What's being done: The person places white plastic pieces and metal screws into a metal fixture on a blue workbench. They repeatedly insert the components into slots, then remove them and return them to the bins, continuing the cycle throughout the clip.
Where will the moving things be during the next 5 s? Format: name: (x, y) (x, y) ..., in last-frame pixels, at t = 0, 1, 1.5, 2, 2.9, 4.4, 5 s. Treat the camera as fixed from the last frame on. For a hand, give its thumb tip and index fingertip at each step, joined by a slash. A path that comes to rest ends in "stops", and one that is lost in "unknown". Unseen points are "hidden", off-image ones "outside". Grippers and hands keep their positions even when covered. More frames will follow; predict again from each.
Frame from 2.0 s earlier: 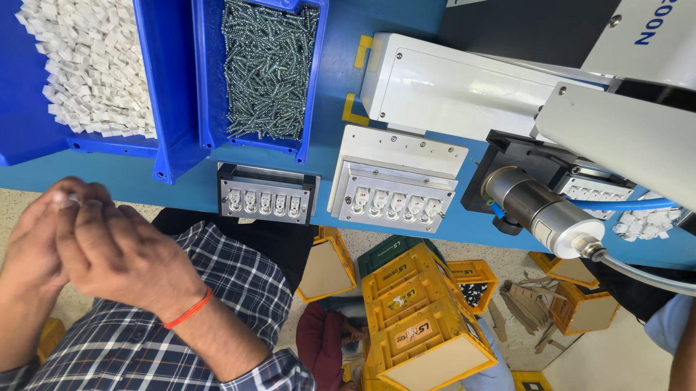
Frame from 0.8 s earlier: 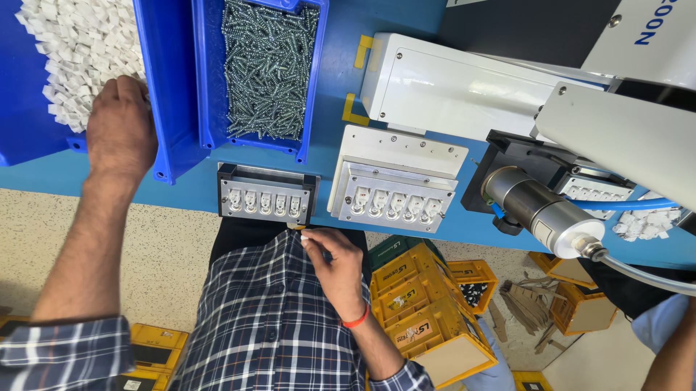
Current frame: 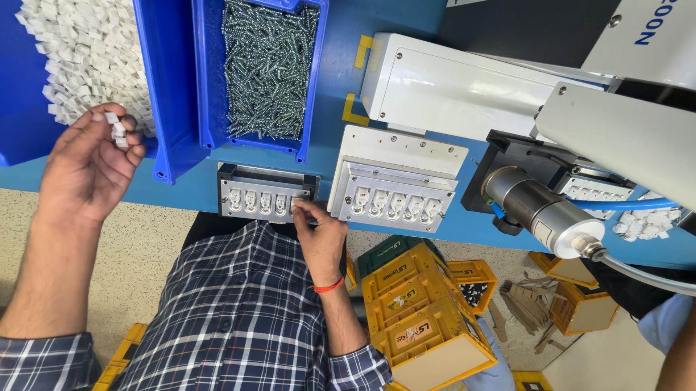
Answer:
handful of small white plastic pieces: (116, 128) (182, 232) (216, 230) (202, 227) (205, 227) (213, 226) (196, 227)
left hand: (101, 112)/(117, 120) (175, 231)/(189, 221) (208, 221)/(225, 217) (196, 222)/(213, 216) (203, 227)/(215, 224) (215, 231)/(228, 221) (193, 224)/(210, 221)
right hand: (294, 209)/(296, 201) (234, 252)/(240, 234) (256, 235)/(259, 225) (280, 210)/(280, 202) (278, 206)/(277, 204) (253, 229)/(249, 219) (262, 206)/(262, 201)

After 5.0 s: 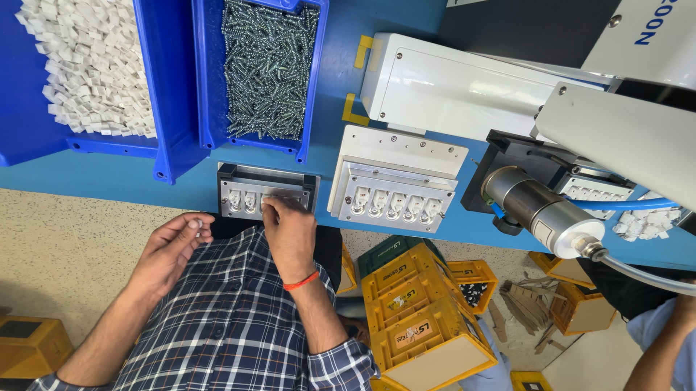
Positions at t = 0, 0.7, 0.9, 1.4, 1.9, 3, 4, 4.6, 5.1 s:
bunch of assembled white switch parts: hidden hidden hidden hidden hidden hidden (235, 203) (207, 204) (257, 206)
left hand: (195, 223)/(212, 220) (204, 241)/(207, 228) (202, 234)/(214, 222) (190, 221)/(205, 215) (188, 233)/(207, 214) (109, 185)/(60, 136) (231, 211)/(230, 195) (224, 201)/(223, 194) (258, 219)/(254, 199)
right hand: (264, 205)/(264, 200) (215, 246)/(205, 234) (225, 235)/(216, 219) (250, 204)/(249, 198) (249, 197)/(248, 195) (236, 205)/(235, 198) (247, 209)/(246, 199) (252, 206)/(248, 187) (279, 216)/(277, 199)

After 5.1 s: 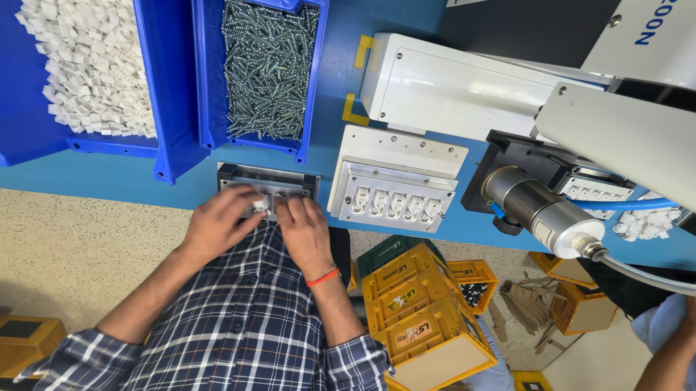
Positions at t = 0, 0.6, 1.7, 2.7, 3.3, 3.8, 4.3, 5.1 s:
five-slot metal fixture plate: (266, 200) (266, 200) (266, 200) (265, 209) (499, 232) hidden hidden hidden
five-slot metal fixture plate: (396, 204) (396, 204) (396, 204) (396, 204) (396, 204) (401, 206) (411, 233) (260, 221)
five-slot metal fixture plate: (595, 192) (595, 192) (595, 192) (595, 192) (595, 192) (596, 195) (551, 249) (396, 207)
bunch of assembled white switch parts: (259, 204) (211, 214) (121, 216) hidden hidden hidden hidden hidden
left hand: (260, 217)/(256, 197) (195, 200)/(216, 206) (105, 194)/(132, 192) (105, 170)/(110, 167) (378, 240)/(397, 196) (390, 210)/(405, 182) (372, 234)/(395, 205) (255, 244)/(261, 200)
right hand: (281, 213)/(279, 197) (286, 208)/(293, 195) (110, 223)/(109, 215) (249, 207)/(245, 184) (494, 238)/(502, 225) (583, 212)/(607, 195) (540, 260)/(579, 232) (390, 230)/(399, 174)

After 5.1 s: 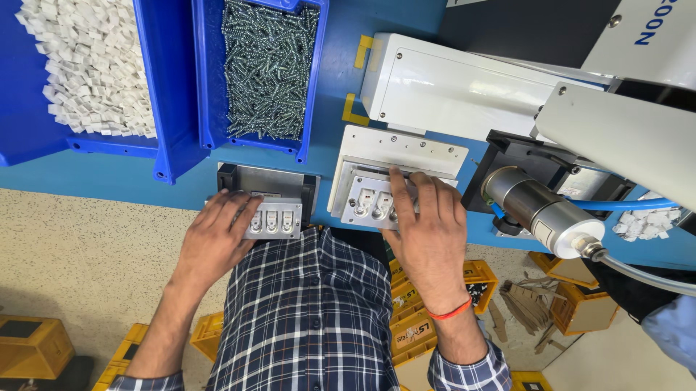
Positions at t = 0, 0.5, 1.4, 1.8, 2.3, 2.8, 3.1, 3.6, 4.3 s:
five-slot metal fixture plate: (257, 218) (266, 201) stops
handful of metal screws: hidden hidden hidden hidden hidden (263, 99) (258, 103) (264, 104) (242, 97)
left hand: (252, 242)/(258, 198) (259, 222)/(269, 179) (275, 234)/(271, 217) (286, 113)/(274, 73) (285, 109)/(274, 94) (265, 96)/(264, 92) (242, 95)/(250, 85) (267, 108)/(258, 83) (246, 98)/(236, 83)
right hand: (385, 226)/(394, 170) (380, 244)/(419, 186) (543, 130)/(561, 123) (485, 218)/(503, 211) (449, 237)/(466, 225) (444, 239)/(451, 234) (436, 236)/(442, 230) (425, 238)/(431, 233) (414, 235)/(417, 227)

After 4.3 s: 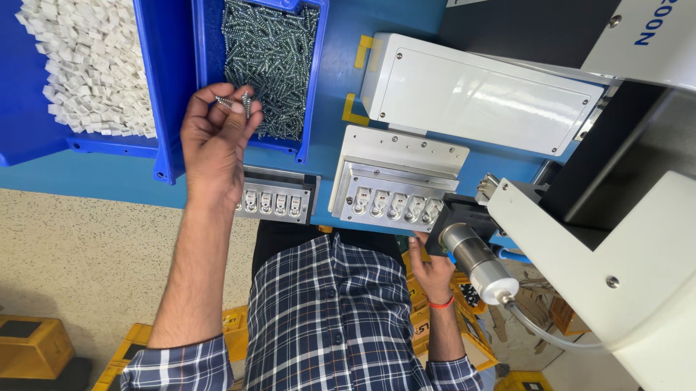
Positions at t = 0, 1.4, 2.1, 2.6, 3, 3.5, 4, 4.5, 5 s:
handful of metal screws: (236, 103) (235, 111) (280, 263) (211, 226) (179, 218) (169, 220) (178, 220) stops
left hand: (240, 104)/(231, 89) (253, 106)/(251, 102) (291, 270)/(298, 261) (215, 228)/(231, 231) (184, 220)/(203, 218) (175, 220)/(189, 214) (183, 222)/(195, 219) stops
right hand: (412, 239)/(415, 231) (405, 240)/(405, 232) (294, 272)/(293, 257) (275, 237)/(279, 232) (278, 217)/(281, 212) (277, 211)/(284, 209) (278, 215)/(285, 211) (280, 219)/(285, 214) (280, 215)/(282, 208)

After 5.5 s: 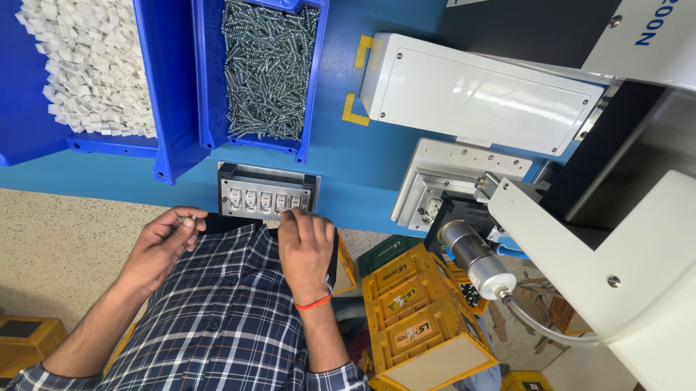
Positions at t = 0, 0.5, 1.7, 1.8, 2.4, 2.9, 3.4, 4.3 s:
handful of metal screws: (187, 218) (184, 216) (229, 228) (225, 223) (219, 236) (223, 244) hidden hidden
left hand: (190, 222)/(205, 216) (191, 220)/(202, 213) (237, 238)/(249, 226) (226, 235)/(244, 221) (223, 246)/(228, 234) (222, 247)/(221, 241) (133, 221)/(132, 216) (150, 189)/(121, 204)
right hand: (282, 220)/(285, 215) (294, 216)/(300, 213) (263, 237)/(268, 230) (274, 227)/(278, 220) (237, 242)/(243, 226) (223, 252)/(228, 241) (358, 226)/(364, 222) (390, 208)/(393, 222)

